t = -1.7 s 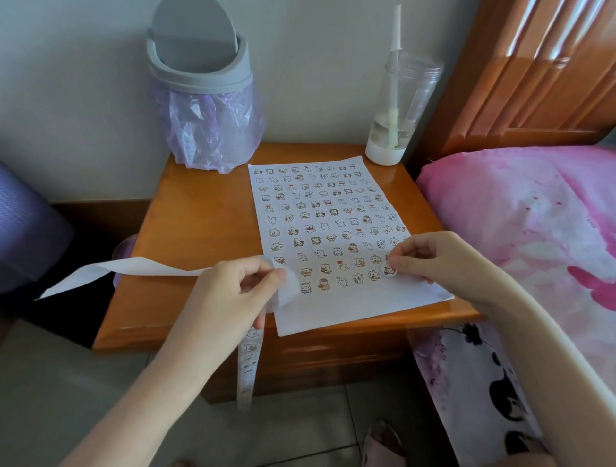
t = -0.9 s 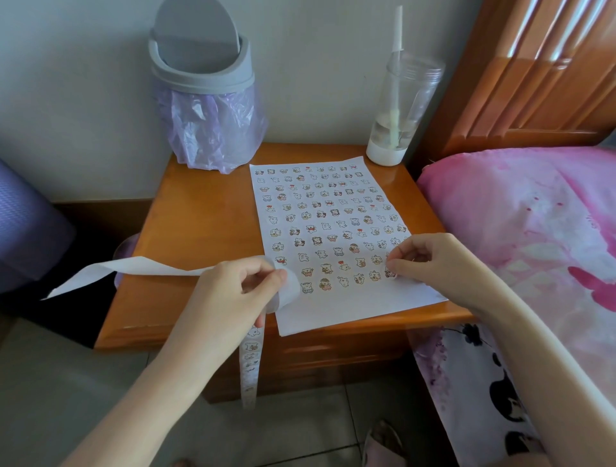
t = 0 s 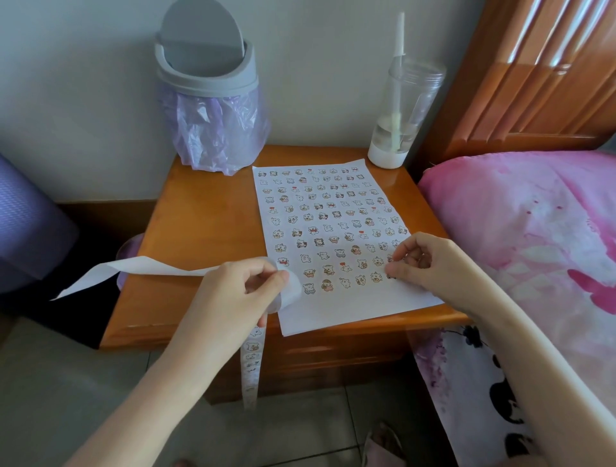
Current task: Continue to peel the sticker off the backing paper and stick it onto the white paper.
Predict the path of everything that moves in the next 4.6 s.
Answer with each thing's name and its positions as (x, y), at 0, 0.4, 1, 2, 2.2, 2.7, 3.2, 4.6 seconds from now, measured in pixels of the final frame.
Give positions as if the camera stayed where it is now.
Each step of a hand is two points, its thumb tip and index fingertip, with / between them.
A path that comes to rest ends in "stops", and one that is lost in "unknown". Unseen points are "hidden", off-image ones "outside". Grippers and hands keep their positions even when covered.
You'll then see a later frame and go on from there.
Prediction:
long sticker backing strip: (281, 283) (276, 271) (253, 251) (278, 241) (272, 241) (276, 242) (276, 261) (283, 272)
square cartoon sticker: hidden hidden (254, 259) (278, 222) (270, 222) (279, 246) (278, 254) (390, 243)
round cupcake-like cartoon sticker: hidden hidden hidden hidden (273, 247) (278, 264) (283, 280) (286, 295)
white cartoon animal sticker: hidden hidden hidden hidden hidden (287, 298) (286, 305) (287, 319)
cartoon sticker with red heart: hidden hidden hidden hidden hidden (290, 320) (285, 327) (286, 337)
left hand: (290, 267)/(290, 289) (276, 249)/(284, 265) (248, 218)/(270, 246) (299, 278)/(287, 235) (288, 275)/(286, 240) (286, 266)/(288, 244) (268, 246)/(281, 250) (282, 260)/(294, 264)
right hand: (380, 268)/(390, 260) (373, 235)/(366, 238) (261, 282)/(256, 274) (285, 232)/(281, 250) (293, 238)/(283, 242) (282, 248)/(294, 225) (279, 256)/(272, 242) (391, 236)/(385, 238)

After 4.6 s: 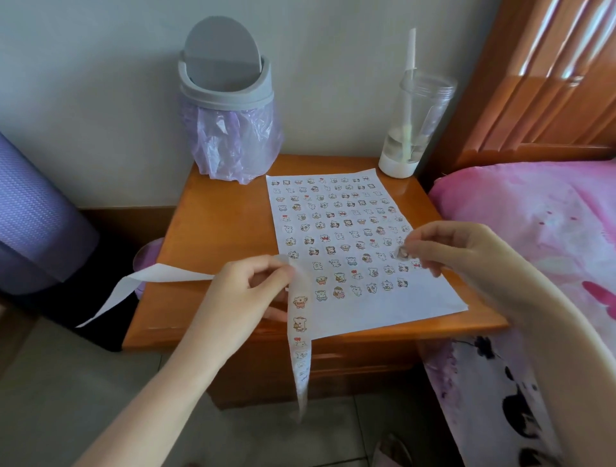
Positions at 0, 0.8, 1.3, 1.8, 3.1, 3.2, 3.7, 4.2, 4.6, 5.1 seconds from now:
long sticker backing strip: (296, 279) (299, 284) (299, 284) (299, 285) (300, 275) (305, 273) (321, 287) (322, 282) (313, 283) (310, 288)
square cartoon sticker: (401, 252) (421, 279) (420, 280) (419, 280) (424, 282) stops
round cupcake-like cartoon sticker: (299, 301) (299, 309) (299, 309) (298, 309) (302, 297) (309, 295) (322, 287) (324, 290) (397, 258) (434, 276)
white cartoon animal sticker: (300, 324) (297, 331) (297, 330) (296, 331) (302, 321) (312, 319) (328, 310) (330, 312) (320, 309) (314, 319)
cartoon sticker with red heart: (299, 343) (296, 349) (295, 348) (295, 349) (301, 340) (310, 338) (327, 328) (328, 330) (324, 331) (315, 340)
left hand: (296, 267)/(307, 271) (297, 272)/(307, 281) (296, 274)/(304, 281) (297, 273)/(305, 280) (293, 262)/(307, 267) (297, 263)/(310, 265) (318, 269)/(330, 280) (319, 274)/(330, 284) (308, 271)/(320, 277) (308, 283)/(317, 284)
right hand: (403, 245)/(397, 248) (413, 270)/(409, 269) (412, 271)/(409, 270) (413, 271)/(410, 270) (393, 239)/(389, 245) (356, 267)/(347, 265) (331, 285)/(321, 270) (328, 286)/(324, 279) (397, 254)/(393, 252) (430, 270)/(428, 272)

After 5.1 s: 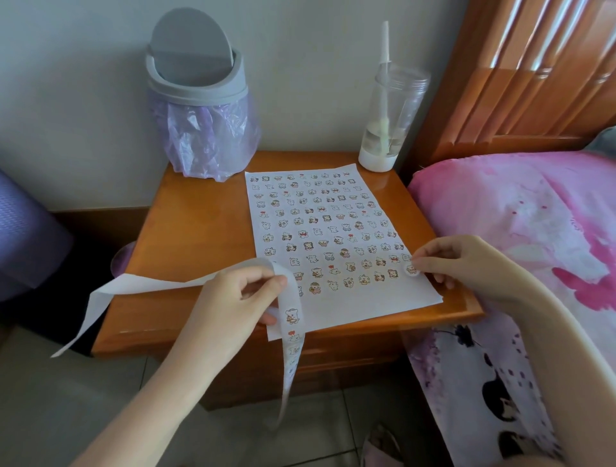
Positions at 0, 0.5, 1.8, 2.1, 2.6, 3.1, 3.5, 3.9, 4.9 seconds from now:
long sticker backing strip: (287, 284) (287, 284) (287, 285) (287, 285) (287, 285) (285, 283) (268, 273) (271, 276) (249, 275)
white cartoon animal sticker: (292, 315) (291, 316) (291, 316) (291, 316) (289, 316) (288, 313) (275, 294) (277, 292) (292, 277)
cartoon sticker with red heart: (293, 336) (291, 336) (291, 337) (291, 337) (290, 337) (289, 335) (281, 316) (282, 315) (258, 299)
round cartoon animal sticker: hidden hidden hidden hidden hidden hidden hidden (284, 332) (267, 321)
left hand: (285, 279)/(295, 280) (283, 278)/(292, 281) (283, 278)/(292, 280) (283, 277)/(289, 280) (284, 278)/(291, 280) (283, 274)/(293, 279) (261, 256)/(275, 253) (266, 253)/(285, 260) (246, 255)/(259, 264)
right hand: (407, 261)/(406, 264) (404, 260)/(403, 262) (402, 264)/(402, 262) (402, 266)/(411, 246) (405, 264)/(411, 253) (412, 241)/(414, 239) (281, 294)/(279, 278) (286, 289)/(274, 277) (298, 272)/(295, 272)

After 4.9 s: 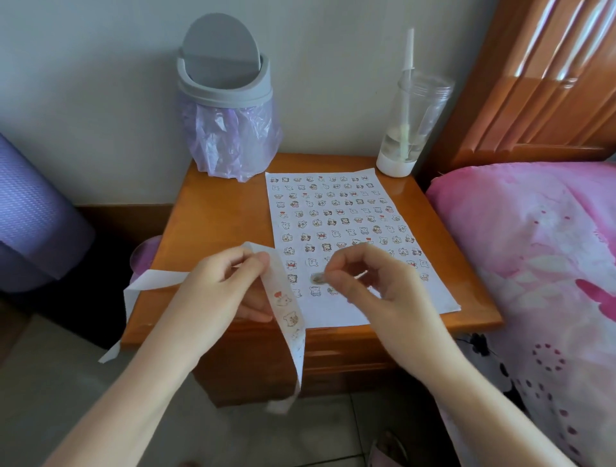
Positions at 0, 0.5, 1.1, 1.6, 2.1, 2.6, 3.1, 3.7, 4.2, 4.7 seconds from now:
long sticker backing strip: (273, 274) (277, 290) (274, 293) (273, 293) (274, 293) (270, 289) (276, 281) (285, 283) stops
white cartoon animal sticker: (319, 278) (305, 306) (296, 309) stops
cartoon sticker with red heart: (282, 299) (281, 314) (278, 316) (277, 316) (278, 317) (274, 313) (284, 304) (291, 296) stops
round cartoon animal sticker: (291, 321) (284, 335) (281, 336) (279, 336) (279, 336) (276, 333) (289, 326) (297, 318) stops
left hand: (271, 255)/(283, 264) (276, 273)/(289, 278) (273, 274)/(284, 281) (271, 273)/(284, 282) (273, 273)/(282, 281) (270, 270)/(282, 279) (275, 259)/(285, 262) (288, 270)/(296, 282) stops
right hand: (324, 273)/(321, 273) (302, 294)/(305, 298) (292, 296)/(294, 297) (291, 299)/(293, 298) (295, 296)/(300, 281) (302, 282)/(306, 278) (285, 297)/(283, 288) (297, 292)/(290, 279) (297, 291)/(290, 281) (292, 289)/(293, 288)

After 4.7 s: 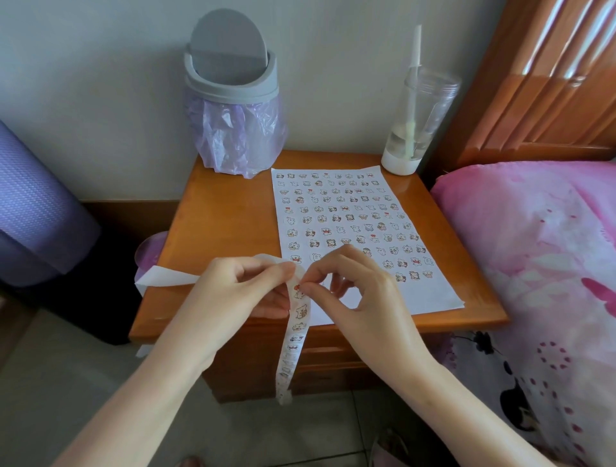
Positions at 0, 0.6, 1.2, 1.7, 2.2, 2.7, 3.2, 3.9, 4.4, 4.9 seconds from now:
long sticker backing strip: (295, 277) (288, 288) (288, 289) (288, 290) (288, 290) (287, 290) (287, 290) (282, 279) (294, 277) (296, 279)
cartoon sticker with red heart: (299, 291) (328, 290) (321, 301) stops
round cartoon animal sticker: (301, 312) (292, 316) (292, 318) (292, 318) (292, 318) (292, 318) (292, 318) (289, 305) (300, 294) (300, 294)
left hand: (295, 265)/(305, 274) (283, 270)/(290, 284) (285, 270)/(290, 283) (285, 270)/(290, 284) (284, 271)/(289, 287) (285, 270)/(288, 286) (285, 271)/(288, 285) (278, 260)/(288, 267) (294, 254)/(309, 276) (296, 264)/(308, 274)
right hand: (300, 284)/(300, 283) (329, 280)/(328, 284) (319, 289)/(318, 290) (317, 291)/(318, 290) (317, 289)/(317, 289) (315, 291)/(318, 290) (308, 291)/(322, 281) (311, 266)/(310, 267) (306, 285)/(301, 274) (305, 286)/(299, 275)

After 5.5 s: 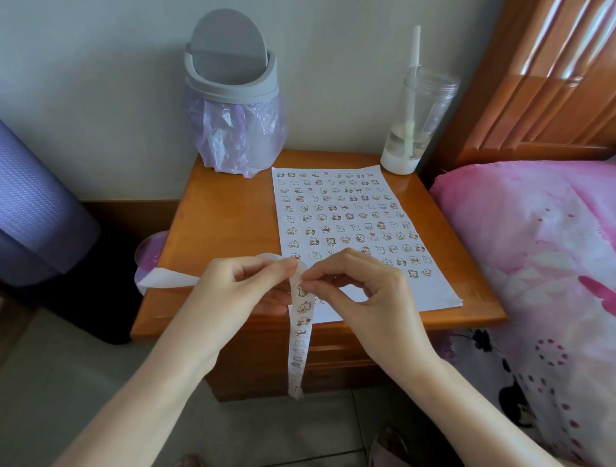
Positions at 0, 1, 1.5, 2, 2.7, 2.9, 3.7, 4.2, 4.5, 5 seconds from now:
long sticker backing strip: (298, 275) (295, 278) (292, 287) (293, 289) (293, 289) (293, 289) (293, 289) (291, 282) (286, 278) (298, 278)
round cartoon animal sticker: (302, 289) (299, 287) (344, 282) (337, 295) (336, 296) (336, 295) (334, 297) (335, 297) hidden hidden
left hand: (298, 259)/(311, 268) (289, 261)/(295, 277) (288, 272)/(295, 284) (286, 272)/(296, 283) (289, 273)/(295, 282) (289, 272)/(295, 283) (289, 273)/(295, 281) (285, 265)/(294, 270) (281, 254)/(291, 257) (295, 262)/(307, 268)
right hand: (307, 283)/(301, 278) (303, 279)/(303, 280) (345, 272)/(343, 275) (334, 284)/(333, 285) (333, 284)/(332, 284) (333, 285)/(330, 284) (327, 284)/(338, 272) (335, 249)/(328, 255) (297, 294)/(297, 280) (308, 282)/(301, 269)

